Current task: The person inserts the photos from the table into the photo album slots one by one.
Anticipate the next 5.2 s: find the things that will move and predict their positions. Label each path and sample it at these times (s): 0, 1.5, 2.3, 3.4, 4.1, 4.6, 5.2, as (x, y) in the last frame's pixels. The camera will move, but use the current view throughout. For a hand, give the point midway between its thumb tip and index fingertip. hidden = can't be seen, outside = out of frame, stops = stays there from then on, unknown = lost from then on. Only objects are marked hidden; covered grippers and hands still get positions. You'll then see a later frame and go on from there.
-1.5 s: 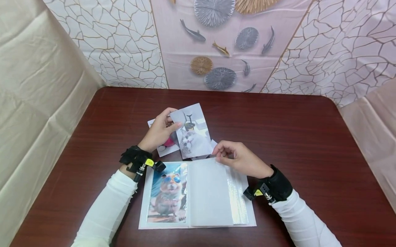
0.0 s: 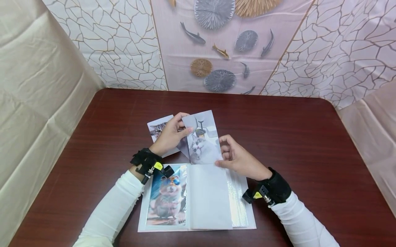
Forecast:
white cat photo: (202, 137) (202, 139) (203, 142) (203, 145) (203, 149) stops
left hand: (196, 123) (197, 125) (198, 124) (200, 128) (200, 131) unknown

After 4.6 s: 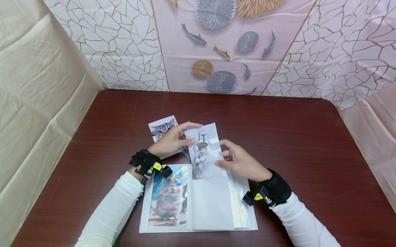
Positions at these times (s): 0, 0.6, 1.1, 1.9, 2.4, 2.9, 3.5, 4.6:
white cat photo: (204, 150) (204, 151) (205, 154) (206, 159) (207, 163) (207, 167) (209, 171) (209, 179)

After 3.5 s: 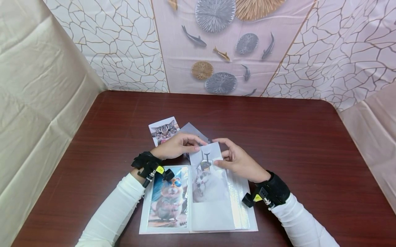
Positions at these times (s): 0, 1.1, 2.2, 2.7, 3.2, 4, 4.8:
white cat photo: (209, 172) (209, 180) (210, 187) (210, 188) (210, 192) (211, 194) (208, 193)
left hand: (207, 147) (208, 152) (209, 157) (209, 157) (210, 159) stops
right hand: (218, 151) (217, 155) (218, 160) (218, 161) (218, 162) (218, 161) (214, 160)

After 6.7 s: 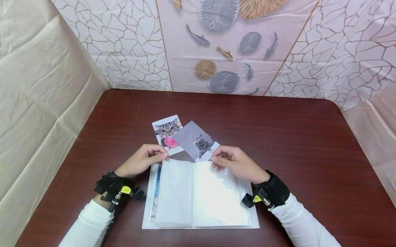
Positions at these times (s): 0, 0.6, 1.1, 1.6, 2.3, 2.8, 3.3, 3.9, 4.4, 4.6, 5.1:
gray cat photo: (196, 141) (196, 141) (196, 141) (194, 142) (196, 139) (202, 134) (197, 126) (188, 127) (179, 126) (178, 127) (178, 130)
left hand: (173, 157) (168, 164) (167, 167) (169, 165) (169, 163) stops
right hand: (216, 161) (215, 160) (213, 152) (208, 140) (209, 140) (219, 131) (216, 128) (207, 131) (198, 130) stops

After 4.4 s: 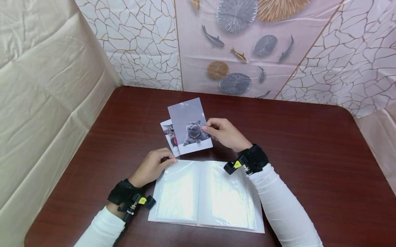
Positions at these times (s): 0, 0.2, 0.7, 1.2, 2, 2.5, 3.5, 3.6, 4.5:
gray cat photo: (191, 126) (190, 127) (189, 129) (191, 129) (187, 132) (184, 133) (181, 136) stops
left hand: (181, 161) (182, 161) (180, 161) (182, 161) (179, 160) (178, 160) (175, 154) (175, 153) (175, 144)
right hand: (210, 131) (209, 132) (208, 134) (209, 134) (205, 136) (204, 139) (200, 144) stops

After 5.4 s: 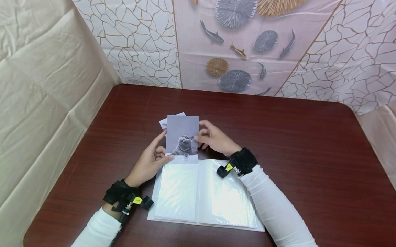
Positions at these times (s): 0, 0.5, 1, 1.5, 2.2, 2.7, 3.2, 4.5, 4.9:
gray cat photo: (183, 139) (184, 140) (184, 143) (183, 145) (184, 150) (183, 154) (183, 159) (182, 168) (182, 169)
right hand: (199, 133) (198, 125) (198, 127) (197, 129) (198, 132) (198, 135) (197, 138) (195, 144) (193, 145)

